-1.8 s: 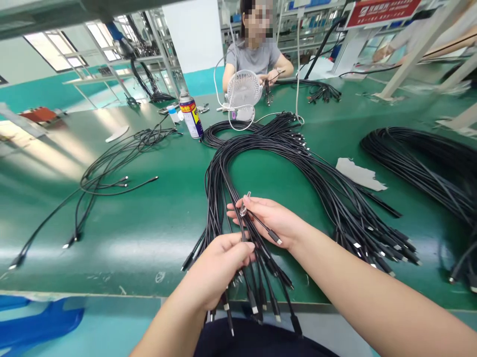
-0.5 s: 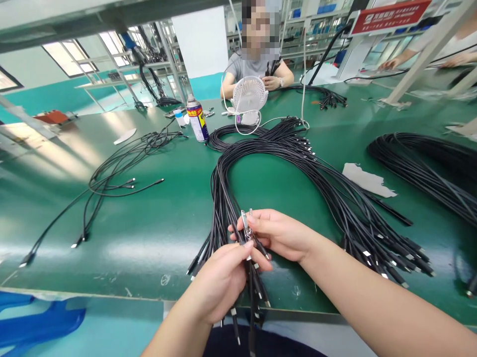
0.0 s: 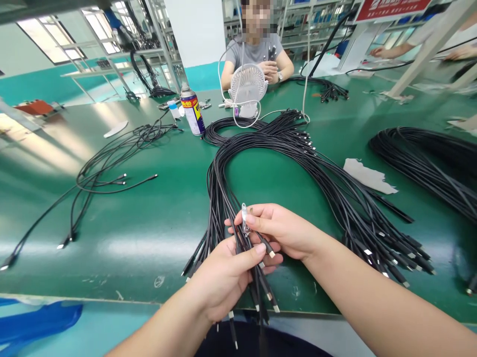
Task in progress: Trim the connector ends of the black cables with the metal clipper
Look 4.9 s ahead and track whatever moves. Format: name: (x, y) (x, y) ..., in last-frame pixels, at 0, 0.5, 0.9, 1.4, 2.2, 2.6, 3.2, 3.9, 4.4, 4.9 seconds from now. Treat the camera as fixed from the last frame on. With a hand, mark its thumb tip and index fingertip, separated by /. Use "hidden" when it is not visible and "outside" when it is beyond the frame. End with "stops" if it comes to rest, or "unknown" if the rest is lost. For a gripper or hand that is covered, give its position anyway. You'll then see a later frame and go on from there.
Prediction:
metal nail clipper: (244, 220) (248, 209) (252, 203) (252, 203) (251, 209) (251, 209) (250, 211) (249, 213) stops
bunch of black cables: (225, 203) (221, 197) (214, 200) (219, 185) stops
black cable: (236, 210) (237, 220) (232, 200) (238, 191) (240, 193) (240, 193) (237, 195) (237, 195) (237, 196) (242, 195)
left hand: (276, 244)/(274, 244) (259, 246)/(253, 253) (244, 244)/(236, 244) (245, 233)/(235, 233) (247, 235)/(237, 232) (247, 236)/(237, 233) (252, 243)/(229, 230) (252, 239)/(227, 231) (253, 234)/(227, 230) (256, 241)/(239, 234)
right hand: (240, 216)/(235, 227) (248, 209)/(240, 215) (247, 210)/(243, 205) (248, 208)/(256, 193) (245, 221)/(254, 206) (244, 220)/(252, 209) (244, 219)/(252, 208) (241, 225)/(248, 209) (241, 222)/(246, 209) (244, 220)/(244, 206)

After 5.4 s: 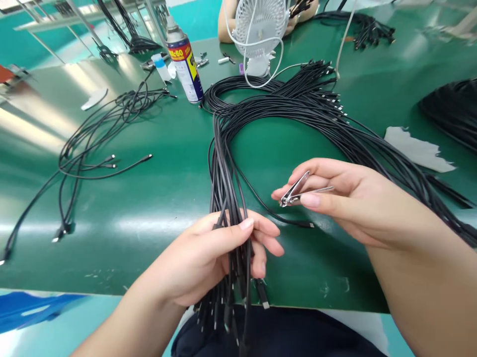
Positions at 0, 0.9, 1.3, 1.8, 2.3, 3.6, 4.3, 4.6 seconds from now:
metal nail clipper: (296, 191) (292, 186) (293, 168) (346, 160) (293, 200) (302, 208) (288, 209) (288, 210)
bunch of black cables: (226, 178) (236, 191) (240, 196) (221, 180) stops
black cable: hidden (273, 174) (278, 149) (263, 120) (261, 121) (240, 134) (263, 127) (263, 126)
left hand: (266, 223)/(282, 237) (273, 252)/(299, 254) (294, 271)/(298, 264) (289, 243)/(274, 237) (280, 238)/(269, 230) (289, 249)/(259, 224) (285, 232)/(251, 221) (282, 228)/(252, 219)
right hand: (288, 203)/(288, 195) (278, 199)/(295, 185) (279, 182)/(293, 164) (330, 165)/(347, 147) (286, 212)/(293, 194) (285, 219)/(294, 195) (275, 228)/(279, 202) (276, 229)/(278, 202)

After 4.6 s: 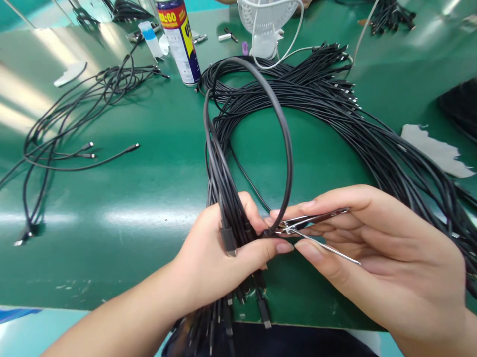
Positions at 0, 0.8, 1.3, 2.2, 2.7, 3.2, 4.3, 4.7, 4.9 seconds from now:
metal nail clipper: (309, 225) (377, 226) (347, 254) (274, 167) (277, 174) (315, 186) (304, 202) stops
bunch of black cables: (222, 180) (224, 183) (220, 184) (226, 188) (227, 177) (220, 163) (220, 170) stops
black cable: (279, 112) (284, 114) (287, 169) hidden hidden hidden hidden hidden hidden
black cable: hidden hidden hidden (259, 198) (274, 194) (264, 164) (268, 166) stops
left hand: (295, 244)/(258, 231) (299, 251)/(258, 237) (267, 257)/(249, 235) (229, 235)/(257, 239) (303, 247)/(297, 250) (308, 239)/(277, 236) (294, 239)/(283, 234) (297, 240)/(280, 236) (295, 237)/(279, 236)
right hand: (289, 245)/(299, 216) (373, 250)/(366, 207) (333, 268)/(335, 265) (260, 172)/(274, 169) (263, 187)/(276, 167) (315, 190)/(308, 179) (286, 220)/(299, 203) (289, 220)/(301, 204) (292, 223)/(304, 201)

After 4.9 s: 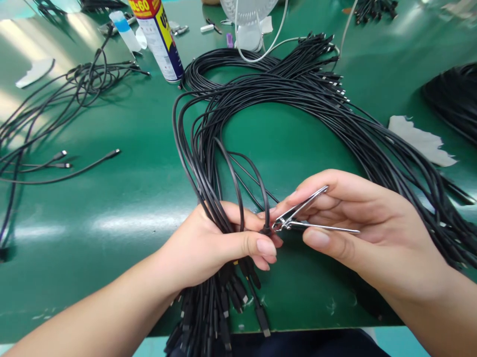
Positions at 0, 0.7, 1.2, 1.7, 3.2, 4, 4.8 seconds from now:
metal nail clipper: (299, 213) (298, 214) (297, 213) (305, 204) (309, 211) (311, 209) (308, 198)
bunch of black cables: (203, 178) (204, 180) (203, 180) (204, 179) (204, 178) (219, 186) (220, 189)
black cable: (257, 172) (257, 171) (257, 170) (256, 172) (249, 178) (269, 182) hidden
left hand: (290, 249)/(273, 248) (285, 247)/(272, 245) (287, 250)/(272, 246) (290, 254)/(267, 244) (298, 262)/(246, 250) (293, 296)/(305, 237) (297, 298)/(311, 284)
right hand: (286, 234)/(297, 211) (282, 235)/(297, 211) (281, 230)/(292, 211) (290, 218)/(300, 208) (287, 221)/(294, 209) (300, 225)/(299, 217) (290, 216)/(298, 201)

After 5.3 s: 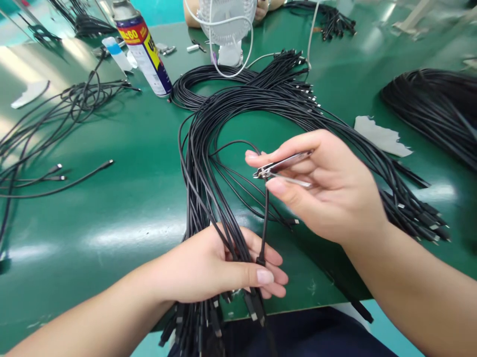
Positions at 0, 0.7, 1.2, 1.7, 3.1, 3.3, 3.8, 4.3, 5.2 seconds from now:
metal nail clipper: (280, 168) (305, 144) (274, 198) (267, 199) (272, 207) (272, 207) (277, 194) (260, 215) (261, 218)
bunch of black cables: (206, 186) (203, 188) (189, 185) stops
black cable: (257, 152) (243, 148) (225, 125) (228, 124) (238, 127) (238, 127) (235, 130) (221, 135) (228, 132)
left hand: (282, 282)/(281, 267) (290, 255)/(280, 255) (265, 234)/(253, 230) (269, 238)/(248, 234) (269, 245)/(251, 240) (267, 246)/(251, 239) (271, 250)/(251, 236) (279, 258)/(228, 230) (277, 254)/(228, 234)
right hand: (266, 180)/(275, 165) (283, 154)/(304, 140) (268, 214)/(266, 190) (260, 215)/(268, 180) (261, 226)/(281, 203) (261, 226)/(280, 203) (266, 213)/(285, 195) (252, 241)/(261, 206) (253, 235)/(262, 217)

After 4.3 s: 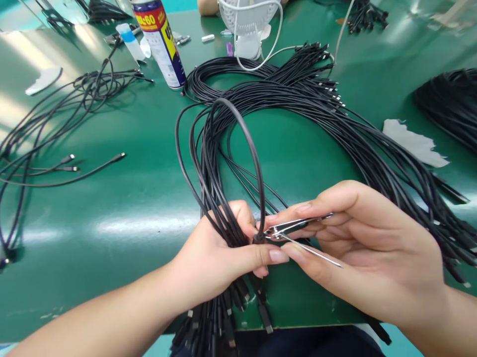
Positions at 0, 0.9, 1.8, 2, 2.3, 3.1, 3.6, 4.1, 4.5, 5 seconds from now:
metal nail clipper: (294, 229) (291, 231) (343, 218) (341, 248) (350, 239) (304, 239) (292, 250) (293, 253) (295, 253) (292, 228)
bunch of black cables: (209, 183) (210, 186) (213, 185) (214, 190) (217, 189) (213, 187) (215, 198) (210, 201) (207, 195) (206, 194)
black cable: (247, 134) (257, 132) (295, 132) (288, 173) (286, 199) hidden hidden hidden hidden hidden
left hand: (310, 277)/(247, 238) (306, 271)/(247, 242) (287, 231)/(271, 227) (276, 221)/(269, 238) (266, 227)/(281, 209) (247, 200)/(300, 227) (310, 330)/(311, 318) (326, 315)/(288, 319) (311, 291)/(279, 294) (291, 290)/(326, 274)
right hand: (279, 254)/(302, 222) (278, 248)/(295, 231) (319, 236)/(343, 220) (345, 269)/(340, 275) (347, 262)/(347, 268) (293, 267)/(301, 243) (287, 278)/(293, 247) (287, 278)/(289, 248) (303, 281)/(292, 248) (284, 248)/(283, 226)

